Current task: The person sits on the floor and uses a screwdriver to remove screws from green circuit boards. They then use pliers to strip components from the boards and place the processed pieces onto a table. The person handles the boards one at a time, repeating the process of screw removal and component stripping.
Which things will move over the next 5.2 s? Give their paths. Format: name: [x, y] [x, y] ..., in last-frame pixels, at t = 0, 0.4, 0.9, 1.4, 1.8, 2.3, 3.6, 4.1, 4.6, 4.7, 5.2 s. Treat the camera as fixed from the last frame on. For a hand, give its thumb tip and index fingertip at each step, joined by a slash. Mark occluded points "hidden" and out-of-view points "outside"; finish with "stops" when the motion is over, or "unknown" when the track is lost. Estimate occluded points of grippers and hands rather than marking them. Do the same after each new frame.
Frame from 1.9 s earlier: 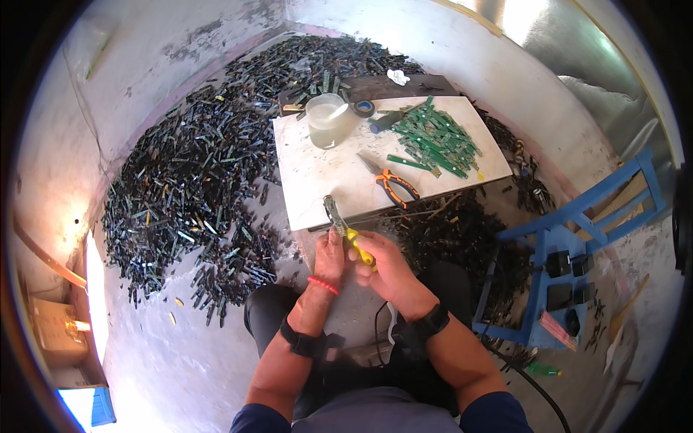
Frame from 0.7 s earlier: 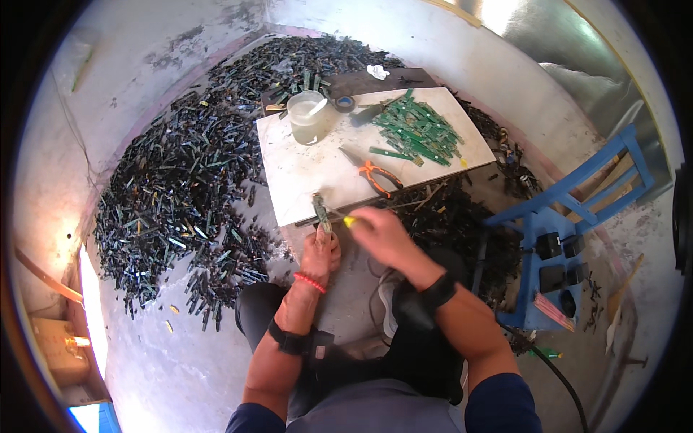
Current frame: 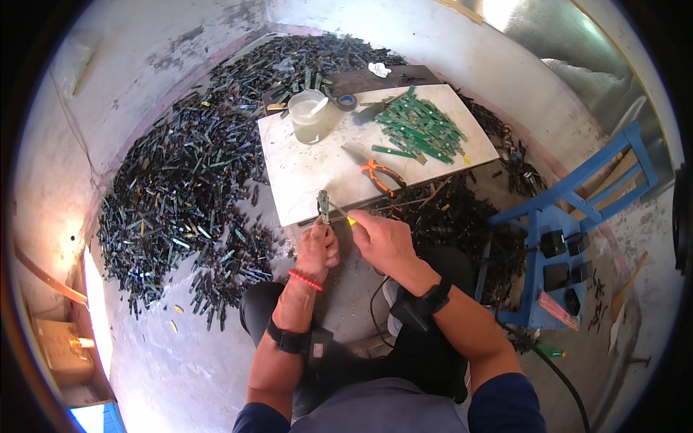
left hand: [319, 218]/[323, 243] [319, 217]/[323, 243] [320, 219]/[323, 246] [324, 220]/[327, 248] [328, 220]/[331, 247] [325, 219]/[330, 246] [327, 221]/[330, 248] [332, 223]/[335, 248] stops
right hand: [359, 225]/[357, 214] [362, 227]/[352, 229] [360, 223]/[352, 225] [362, 230]/[354, 231] [361, 224]/[353, 225] [362, 227]/[356, 219] [362, 228]/[353, 230] stops

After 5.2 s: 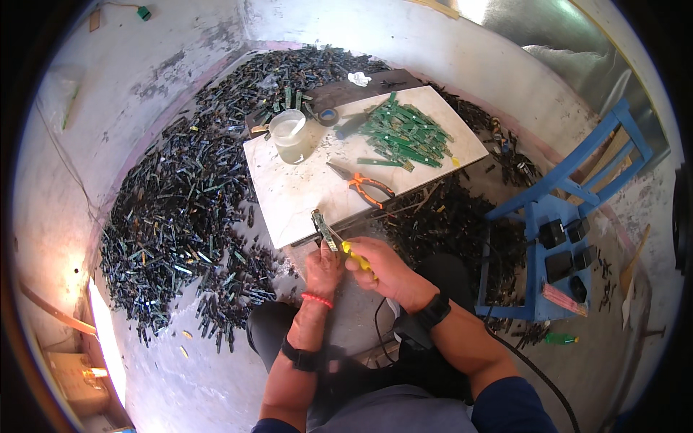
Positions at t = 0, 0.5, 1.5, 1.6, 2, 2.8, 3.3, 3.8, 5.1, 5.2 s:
yellow-handled screwdriver: [346, 247] [346, 239] [350, 238] [348, 237] [349, 233] [349, 240] [345, 241] [347, 241] [355, 235] [356, 234]
narrow green circuit board: [324, 229] [325, 223] [327, 222] [327, 222] [326, 218] [324, 221] [323, 221] [329, 223] [334, 216] [334, 216]
left hand: [325, 238]/[335, 263] [333, 239]/[340, 256] [348, 255]/[342, 253] [347, 250]/[342, 255] [333, 231]/[340, 253] [323, 232]/[330, 258] [323, 231]/[333, 259] [332, 232]/[340, 257] [356, 244]/[351, 244] [355, 243]/[350, 242]
right hand: [353, 245]/[345, 246] [350, 239]/[345, 238] [357, 235]/[349, 237] [355, 234]/[348, 235] [351, 237]/[351, 225] [356, 237]/[348, 242] [353, 239]/[347, 245] [355, 238]/[355, 246] [361, 234]/[364, 243] [360, 235]/[362, 242]

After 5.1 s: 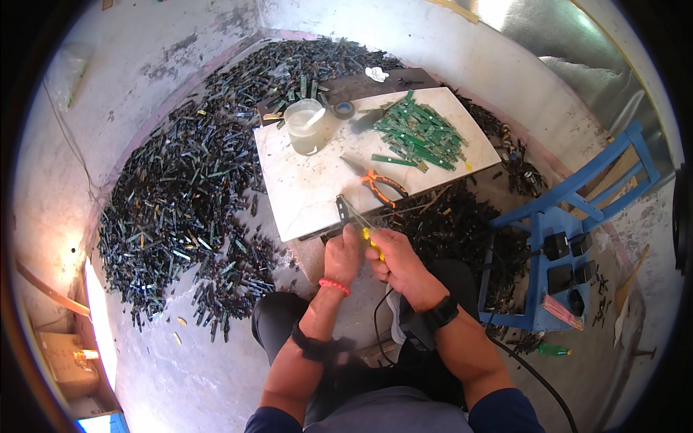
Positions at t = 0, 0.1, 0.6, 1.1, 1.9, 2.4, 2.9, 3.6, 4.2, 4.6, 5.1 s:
yellow-handled screwdriver: [366, 233] [366, 232] [353, 231] [350, 237] [353, 235] [339, 183] [336, 178] [335, 186] stops
narrow green circuit board: [343, 211] [344, 211] [334, 213] [332, 215] [317, 221] [320, 224] [315, 229] [320, 261] [347, 298] [375, 299] [407, 263]
left hand: [364, 242]/[358, 241] [363, 241]/[358, 239] [346, 235]/[349, 244] [347, 250]/[345, 249] [317, 231]/[319, 258] [317, 235]/[319, 264] [312, 241]/[318, 270] [317, 270]/[323, 297] [349, 311]/[349, 333] [365, 317]/[364, 339] [384, 315]/[380, 334]
right hand: [371, 232]/[374, 241] [371, 233]/[371, 241] [356, 237]/[357, 233] [357, 235]/[355, 242] [356, 237]/[357, 229] [343, 190]/[345, 181] [341, 187]/[343, 179] [332, 269]/[321, 244] [351, 295]/[343, 282] [375, 299]/[383, 295] [393, 279]/[390, 287]

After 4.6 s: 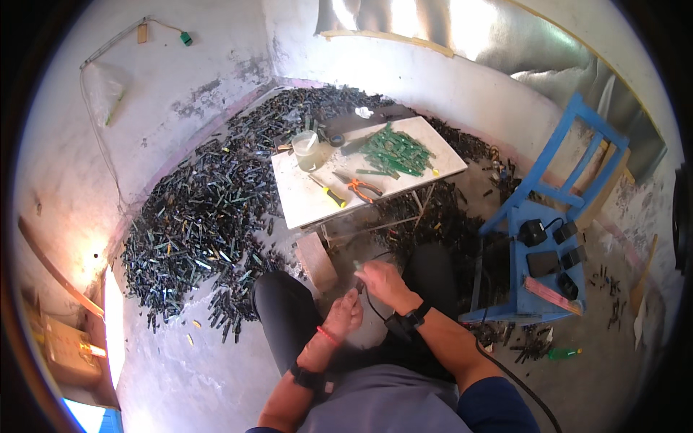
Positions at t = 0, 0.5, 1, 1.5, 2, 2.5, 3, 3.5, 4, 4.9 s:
narrow green circuit board: [360, 276] [384, 247] [366, 281] [368, 287] [371, 271] [458, 215] [428, 223] [370, 272] [368, 286] [357, 271]
left hand: [351, 291]/[351, 313] [366, 287]/[364, 307] [364, 298]/[362, 315] [360, 302]/[355, 321] [359, 295]/[356, 316] [351, 288]/[355, 312] [349, 288]/[355, 309] [343, 284]/[354, 308] [354, 288]/[356, 306] [339, 285]/[347, 303]
right hand: [359, 275]/[366, 273] [374, 260]/[374, 270] [374, 284]/[374, 283] [371, 291]/[372, 290] [371, 278]/[366, 289] [450, 222]/[445, 229] [430, 229]/[418, 231] [386, 275]/[379, 272] [383, 277]/[374, 267] [365, 206]/[363, 203]

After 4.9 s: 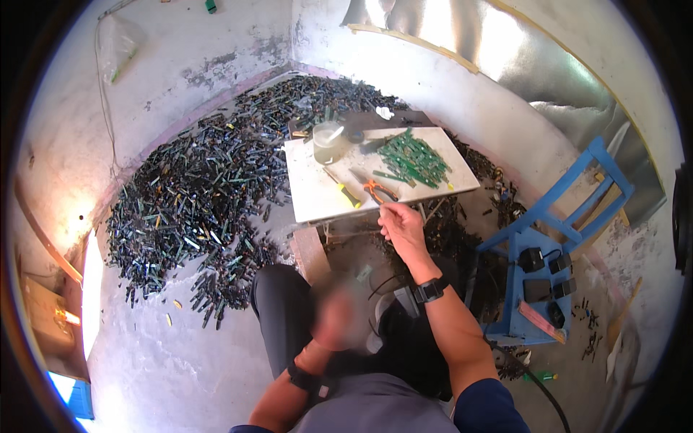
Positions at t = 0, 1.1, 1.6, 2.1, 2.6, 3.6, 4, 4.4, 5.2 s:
narrow green circuit board: [362, 276] [345, 282] [335, 284] [310, 230] [327, 221] [324, 217] [317, 216] [315, 221] [319, 217]
pale green toothbrush: [336, 134] [342, 152] [343, 150] [345, 143] [344, 150] [349, 209] [340, 222] [346, 216] [350, 210]
left hand: [342, 288]/[346, 307] [330, 315]/[333, 308] [322, 312]/[323, 300] [301, 262]/[298, 246] [310, 240]/[310, 242] [309, 225]/[316, 244] [304, 226]/[312, 243] stops
right hand: [383, 211]/[380, 208] [363, 168]/[363, 170] [355, 169]/[353, 177] [357, 170]/[355, 175] [357, 174]/[356, 176] [376, 223]/[379, 229] [369, 226]/[371, 230] [372, 228]/[375, 230] [372, 222]/[376, 225]

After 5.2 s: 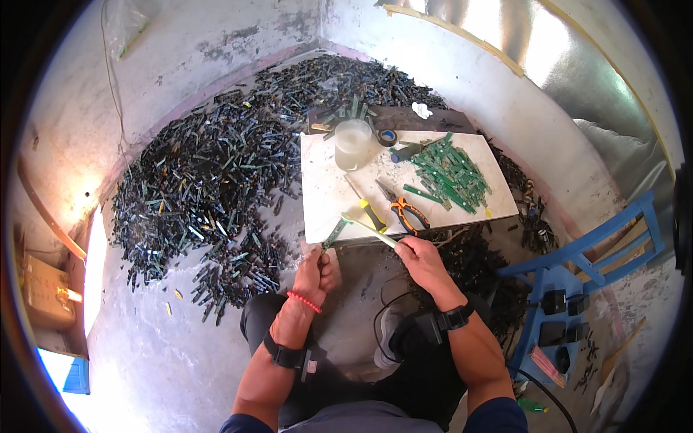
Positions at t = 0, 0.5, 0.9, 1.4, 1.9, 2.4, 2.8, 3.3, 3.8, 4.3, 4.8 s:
narrow green circuit board: [335, 233] [340, 234] [340, 233] [348, 234] [346, 224] [355, 257] [347, 249] [321, 234] [324, 236] stops
pale green toothbrush: [372, 231] [378, 233] [364, 248] [369, 220] [341, 199] [344, 243] [372, 196] [345, 246] [365, 235] [363, 239] [368, 236]
left hand: [318, 246]/[323, 261] [324, 248]/[326, 262] [326, 249]/[331, 262] [332, 248]/[337, 263] [345, 254]/[352, 276] [336, 253]/[342, 274] [322, 249]/[328, 265] [297, 241]/[308, 256] [300, 242]/[311, 256] [303, 244]/[318, 256] [309, 244]/[320, 257]
right hand: [397, 249]/[400, 250] [401, 246]/[404, 249] [397, 255]/[401, 257] [371, 247]/[370, 248] [355, 236]/[354, 233] [373, 257]/[369, 253] [387, 225]/[389, 221] [377, 261]/[378, 264] [389, 254]/[392, 261] [390, 257]/[389, 264] [392, 255]/[393, 260]

